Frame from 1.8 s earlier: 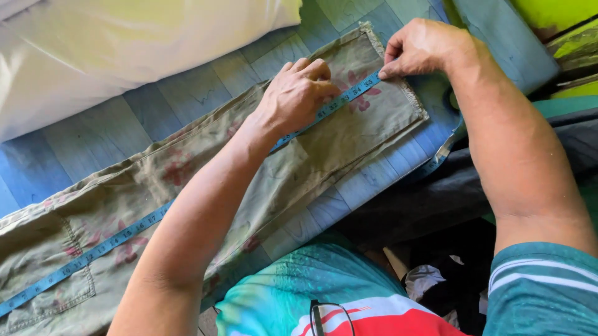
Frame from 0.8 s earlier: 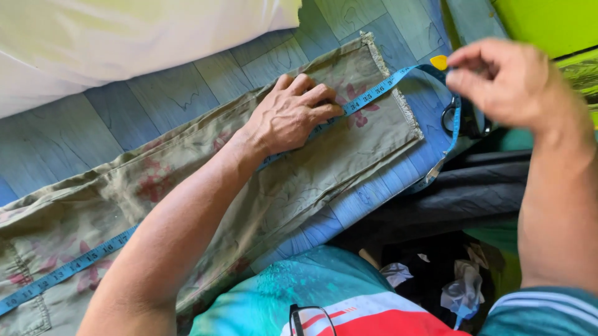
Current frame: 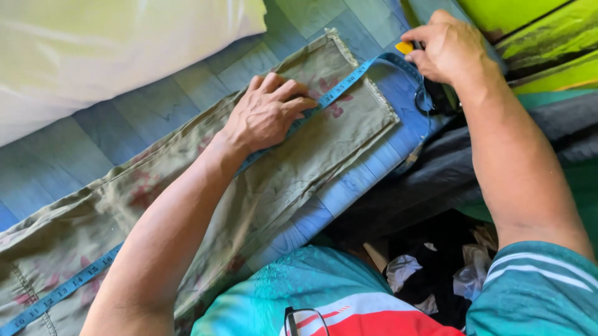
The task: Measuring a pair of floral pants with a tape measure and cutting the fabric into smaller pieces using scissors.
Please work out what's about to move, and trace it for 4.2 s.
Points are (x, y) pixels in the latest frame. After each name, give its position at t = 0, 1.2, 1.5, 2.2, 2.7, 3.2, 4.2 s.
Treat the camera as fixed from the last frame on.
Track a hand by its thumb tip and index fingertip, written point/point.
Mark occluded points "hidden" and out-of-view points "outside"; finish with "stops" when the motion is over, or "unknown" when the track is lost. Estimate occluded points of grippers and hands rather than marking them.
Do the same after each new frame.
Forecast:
blue tape measure: (110, 257) (113, 255) (115, 252) (118, 250) (119, 249) (119, 246) (113, 251)
yellow tailor's chalk: (404, 47) (328, 113) (321, 117) (317, 121) (318, 120) (316, 118) hidden
right hand: (408, 55)/(405, 40) (332, 116)/(328, 106) (324, 116)/(324, 112) (323, 120)/(321, 118) (324, 116)/(323, 114) (322, 115)/(322, 113) (321, 115)/(319, 116)

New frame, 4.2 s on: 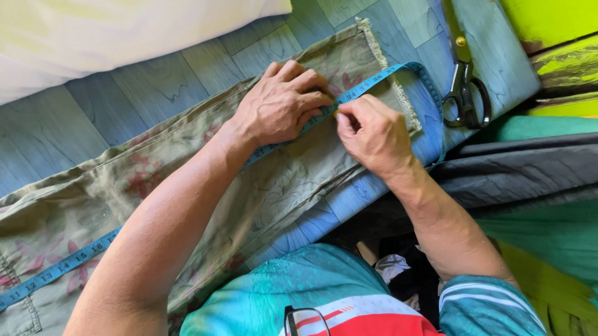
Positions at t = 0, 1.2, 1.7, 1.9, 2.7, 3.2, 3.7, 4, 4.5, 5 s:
blue tape measure: (108, 240) (118, 225) (146, 206) (149, 204) (168, 197) (170, 197) (170, 198) (171, 196) (173, 195) (174, 188)
left hand: (324, 108)/(331, 101) (313, 116)/(312, 107) (316, 122)/(319, 117) (318, 128)/(323, 122) (316, 132)/(313, 130) (316, 131)/(312, 130) (316, 130)/(311, 129) (315, 130)/(313, 129) (315, 130)/(311, 129) (313, 134)/(308, 132)
right hand: (344, 111)/(342, 113) (443, 110)/(435, 91) (472, 95)/(477, 76) (469, 93)/(468, 83) (397, 111)/(402, 105) (393, 115)/(391, 108) (403, 106)/(407, 99) (422, 102)/(426, 92) (415, 106)/(416, 89) (416, 86)/(418, 78)

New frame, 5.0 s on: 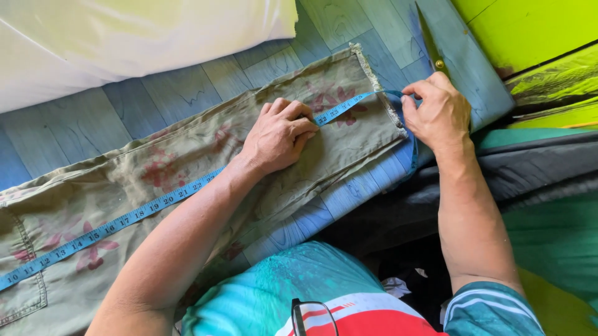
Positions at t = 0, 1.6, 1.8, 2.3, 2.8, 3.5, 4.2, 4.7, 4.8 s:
blue tape measure: (182, 193) (167, 320) (392, 269) stops
khaki floral pants: (187, 173) (187, 173) (187, 173) (209, 186) (215, 173) (208, 177) stops
left hand: (313, 137)/(309, 135) outside/(174, 317) (251, 266)/(266, 255) (355, 155)/(347, 148) (345, 133)/(339, 139) (345, 128)/(345, 131) (343, 129)/(340, 134) (348, 137)/(348, 133) (350, 143)/(350, 137)
right hand: (404, 100)/(406, 93) (442, 85)/(436, 94) (393, 88)/(390, 87) (413, 130)/(410, 122) (395, 122)/(397, 116) (383, 118)/(389, 114) (391, 119)/(392, 116) (404, 109)/(400, 111) (403, 124)/(398, 116)

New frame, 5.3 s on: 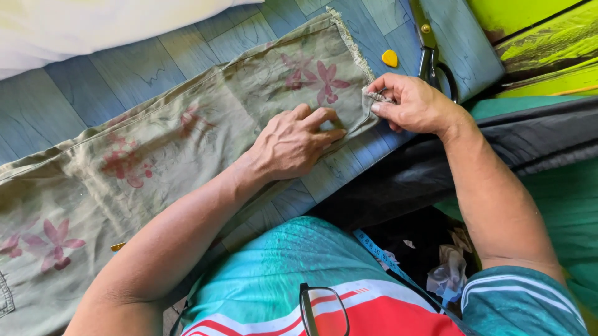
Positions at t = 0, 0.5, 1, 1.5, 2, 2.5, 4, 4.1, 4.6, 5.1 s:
khaki floral pants: (178, 173) (189, 173) (195, 172) (194, 177) (193, 181) (187, 177) (181, 177) (181, 176) (183, 178) (185, 180)
left hand: (328, 141)/(346, 133) (339, 143)/(337, 140) (334, 133)/(332, 135) (334, 135)/(333, 136) (328, 138)/(332, 138) (328, 138)/(332, 136) (335, 139)/(336, 141) (336, 140)/(338, 139) (334, 142)/(332, 142) (337, 142)/(331, 141)
right hand: (373, 108)/(369, 98) (379, 95)/(373, 79) (386, 96)/(385, 93) (369, 123)/(367, 124) (345, 138)/(348, 135) (345, 137)/(352, 139) (347, 140)/(347, 141) (349, 141)/(352, 142) (346, 133)/(350, 136) (355, 140)/(356, 140)

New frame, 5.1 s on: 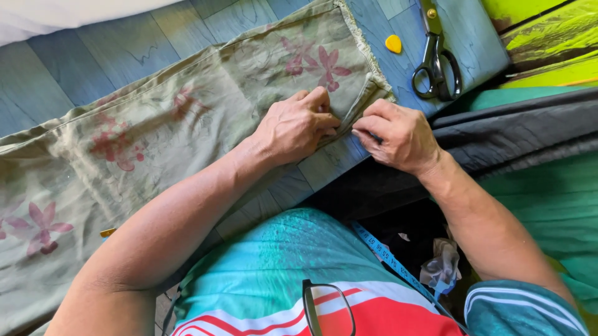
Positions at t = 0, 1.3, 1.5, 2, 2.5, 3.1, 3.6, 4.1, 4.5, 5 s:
khaki floral pants: (176, 161) (174, 157) (172, 158) (174, 158) (161, 151) (153, 129) (156, 136) (162, 143) (156, 145) (168, 150)
left hand: (336, 129)/(330, 128) (317, 152)/(306, 141) (312, 139)/(306, 138) (311, 139)/(307, 141) (348, 71)/(365, 43) (378, 48)/(377, 49) (372, 53)/(385, 32) (319, 90)/(318, 45) (319, 108)/(319, 41) (321, 152)/(323, 123)
right hand: (355, 127)/(356, 127) (349, 109)/(348, 113) (340, 109)/(342, 105) (375, 87)/(383, 74) (382, 72)/(379, 70) (392, 72)/(375, 48) (351, 103)/(368, 122) (366, 111)/(358, 121) (353, 117)/(377, 127) (366, 126)/(366, 127)

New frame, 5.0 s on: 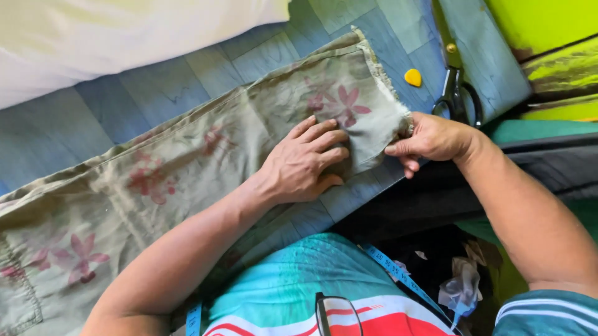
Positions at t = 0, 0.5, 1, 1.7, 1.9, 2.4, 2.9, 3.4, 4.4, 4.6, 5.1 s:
khaki floral pants: (196, 182) (202, 186) (179, 177) (157, 190) (155, 184) (216, 174) (206, 182) (208, 181) (198, 179) stops
left hand: (342, 183)/(345, 156) (341, 178)/(365, 158) (351, 50)/(344, 50) (339, 17)/(335, 15) (337, 16)/outside (348, 164)/(363, 149) (343, 172)/(367, 158) (370, 157)/(361, 152) (351, 149)/(372, 139) (355, 162)/(361, 155) (350, 149)/(363, 151)
right hand: (386, 155)/(386, 156) (404, 145)/(407, 141) (407, 142)/(407, 137) (405, 132)/(418, 123) (403, 129)/(413, 115) (399, 125)/(400, 108) (402, 129)/(405, 110) (423, 121)/(424, 117) (407, 131)/(406, 127) (408, 127)/(409, 125) (361, 161)/(368, 159)

